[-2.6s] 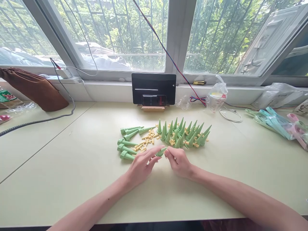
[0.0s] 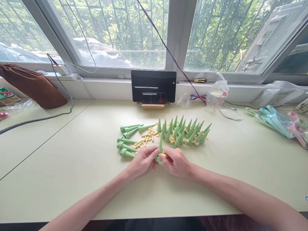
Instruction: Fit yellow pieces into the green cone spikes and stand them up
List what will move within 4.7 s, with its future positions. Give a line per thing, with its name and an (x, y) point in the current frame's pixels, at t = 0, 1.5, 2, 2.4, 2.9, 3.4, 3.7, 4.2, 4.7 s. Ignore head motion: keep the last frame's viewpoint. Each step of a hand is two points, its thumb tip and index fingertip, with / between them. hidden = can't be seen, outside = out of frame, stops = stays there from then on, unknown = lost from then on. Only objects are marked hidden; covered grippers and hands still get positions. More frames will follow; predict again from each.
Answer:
green cone spike: (160, 151) (154, 158) stops
yellow valve fitting: (164, 155) (158, 158) stops
left hand: (161, 151)/(160, 160) (154, 151)/(156, 150) (146, 142)/(147, 143) (144, 141)/(145, 141) (144, 144)/(141, 144) (144, 146)/(143, 147) (144, 145)/(144, 148) stops
right hand: (162, 157)/(169, 162) (163, 150)/(172, 157) (163, 149)/(169, 157) (164, 149)/(164, 152) stops

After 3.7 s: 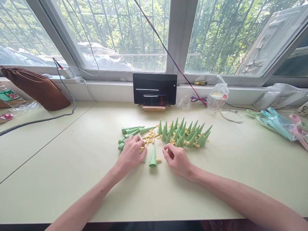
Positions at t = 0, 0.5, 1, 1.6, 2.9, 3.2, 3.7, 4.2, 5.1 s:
green cone spike: (153, 158) (153, 158) (153, 158) (153, 158) (153, 158) (153, 158) (154, 156) (155, 157) (152, 146)
yellow valve fitting: (159, 160) (159, 160) (159, 160) (159, 160) (159, 160) (159, 160) (159, 160) (159, 160) (158, 148)
small yellow pin: hidden hidden (145, 145) (153, 144) (161, 152) (163, 148) stops
left hand: (145, 147)/(145, 149) (146, 145)/(146, 147) (145, 145)/(145, 147) (151, 146)/(153, 146) (156, 152)/(159, 156) (154, 149)/(155, 153) (160, 158)/(157, 156) (160, 162)/(159, 157) (157, 153)/(157, 144)

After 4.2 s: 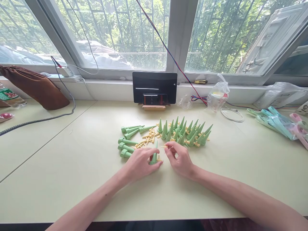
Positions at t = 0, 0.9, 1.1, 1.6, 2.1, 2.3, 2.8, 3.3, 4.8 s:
green cone spike: (154, 156) (152, 146) (152, 146) (153, 146) (154, 146) stops
yellow valve fitting: (159, 160) (158, 148) (158, 147) (159, 148) (159, 149) stops
left hand: (160, 161)/(159, 156) (157, 152)/(157, 143) (157, 152)/(157, 143) (157, 152)/(154, 133) (157, 153)/(155, 135) (158, 153)/(156, 136) (158, 153)/(156, 136) (158, 153)/(156, 137) (160, 155)/(157, 137)

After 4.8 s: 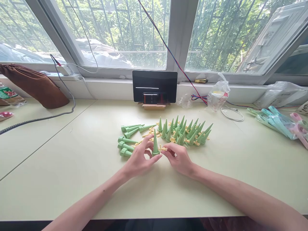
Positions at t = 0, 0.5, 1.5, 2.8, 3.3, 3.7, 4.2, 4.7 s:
left hand: (160, 154)/(157, 136) (159, 154)/(158, 137) (158, 154)/(158, 139) (157, 152)/(158, 140) (157, 152)/(158, 144) (158, 153)/(160, 145) (160, 150)/(160, 150) (161, 150)/(161, 152)
right hand: (163, 151)/(163, 152) (162, 151)/(166, 156) (162, 150)/(169, 159) (164, 150)/(169, 158) (163, 151)/(165, 155) (165, 150)/(170, 158) (161, 153)/(161, 152) (163, 152)/(161, 154)

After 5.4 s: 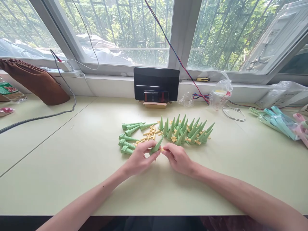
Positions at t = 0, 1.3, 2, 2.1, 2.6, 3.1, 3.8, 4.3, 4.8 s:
small yellow pin: (163, 151) (163, 149) (162, 148) (163, 149) (163, 149) (163, 149) (164, 147) (165, 145) (163, 144)
left hand: (161, 152)/(161, 153) (161, 150)/(162, 150) (161, 150)/(162, 151) (161, 150)/(162, 150) (161, 151)/(162, 150) (161, 151)/(162, 150) (161, 148)/(162, 145) (159, 147)/(158, 149) (158, 150)/(154, 153)
right hand: (164, 151)/(165, 156) (163, 150)/(162, 152) (163, 150)/(161, 153) (163, 151)/(161, 151) (163, 151)/(162, 153) (163, 151)/(163, 155) (164, 149)/(163, 151) (165, 147)/(163, 146) (163, 151)/(164, 157)

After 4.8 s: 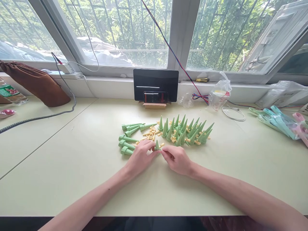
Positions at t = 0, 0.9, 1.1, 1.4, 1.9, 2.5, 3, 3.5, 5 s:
green cone spike: (157, 146) (159, 144) (160, 142) (161, 140) (161, 139) (164, 136) stops
yellow valve fitting: (161, 146) (163, 142) (163, 140) (164, 139) (165, 137) hidden hidden hidden hidden
small yellow pin: (163, 144) (164, 141) (165, 139) (165, 137) hidden hidden hidden hidden hidden
green cone spike: (127, 139) (127, 139) (127, 139) (127, 139) (127, 139) (127, 139) (129, 139) (131, 136) (160, 151)
left hand: (158, 150)/(154, 153) (157, 147)/(159, 143) (155, 144)/(155, 138) (145, 138)/(148, 136) (138, 142)/(143, 138) (128, 134)/(127, 132) (125, 136)/(126, 134) (127, 133)/(129, 131) (159, 156)/(159, 153)
right hand: (163, 152)/(164, 158) (162, 156)/(158, 160) (163, 153)/(158, 157) (164, 153)/(158, 154) (163, 154)/(156, 152) (163, 152)/(156, 148) (164, 152)/(157, 151) (164, 152)/(158, 153) (167, 149)/(166, 157)

